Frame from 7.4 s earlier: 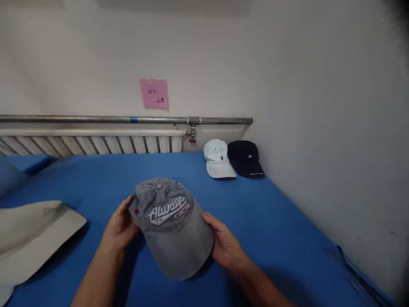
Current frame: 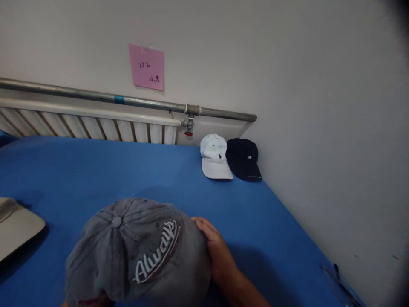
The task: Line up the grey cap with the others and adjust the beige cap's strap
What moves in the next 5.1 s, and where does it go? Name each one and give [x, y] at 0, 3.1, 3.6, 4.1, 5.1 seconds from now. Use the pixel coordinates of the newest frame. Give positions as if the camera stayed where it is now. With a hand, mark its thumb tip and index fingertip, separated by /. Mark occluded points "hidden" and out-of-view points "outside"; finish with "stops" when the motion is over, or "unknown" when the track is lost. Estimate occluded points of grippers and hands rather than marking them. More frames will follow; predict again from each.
grey cap with Always lettering: [137, 254] [185, 156] stops
beige cap with buckle strap: [16, 226] [16, 226] [16, 226] [16, 226] outside
right hand: [195, 220]/[191, 223] [193, 167]/[190, 169] [192, 166]/[189, 169] [172, 203]/[177, 201] [161, 225]/[161, 224]

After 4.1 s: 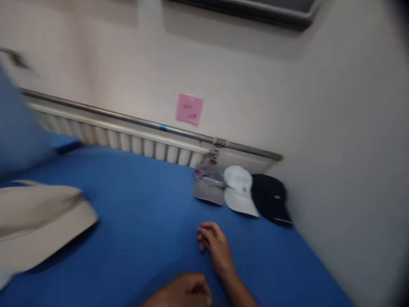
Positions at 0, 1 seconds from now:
beige cap with buckle strap: [42, 222] [18, 230]
right hand: [198, 226]/[202, 227] [189, 246]/[187, 246]

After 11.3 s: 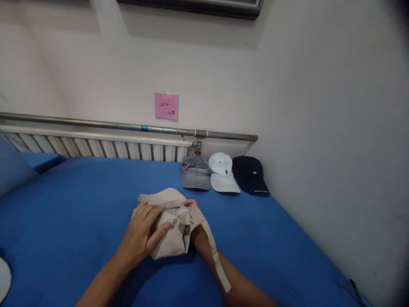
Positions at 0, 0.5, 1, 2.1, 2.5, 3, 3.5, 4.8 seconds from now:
beige cap with buckle strap: [171, 222] [166, 212] [161, 216] [167, 228] [173, 229] stops
left hand: [167, 224]/[167, 211] [160, 229]/[161, 225] [148, 239]/[151, 234] [148, 235]/[153, 241] [163, 255]/[166, 258] [168, 251]/[164, 263] [172, 252]/[167, 263] [176, 259]/[170, 268]

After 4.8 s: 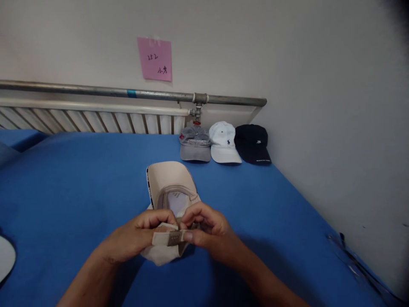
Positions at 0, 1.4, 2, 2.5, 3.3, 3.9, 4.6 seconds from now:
beige cap with buckle strap: [173, 206] [171, 205] [170, 205] [170, 205] [170, 205] [169, 210] [166, 213]
left hand: [177, 232]/[171, 239] [178, 234]/[168, 237] [172, 237]/[166, 228] [176, 234]/[163, 235] [176, 245]/[163, 244] [179, 235]/[169, 238] [156, 235]/[162, 234]
right hand: [184, 237]/[183, 225] [171, 249]/[168, 231] [182, 238]/[174, 233] [175, 251]/[177, 232] [174, 258]/[188, 250] [182, 239]/[196, 243] [185, 238]/[185, 240]

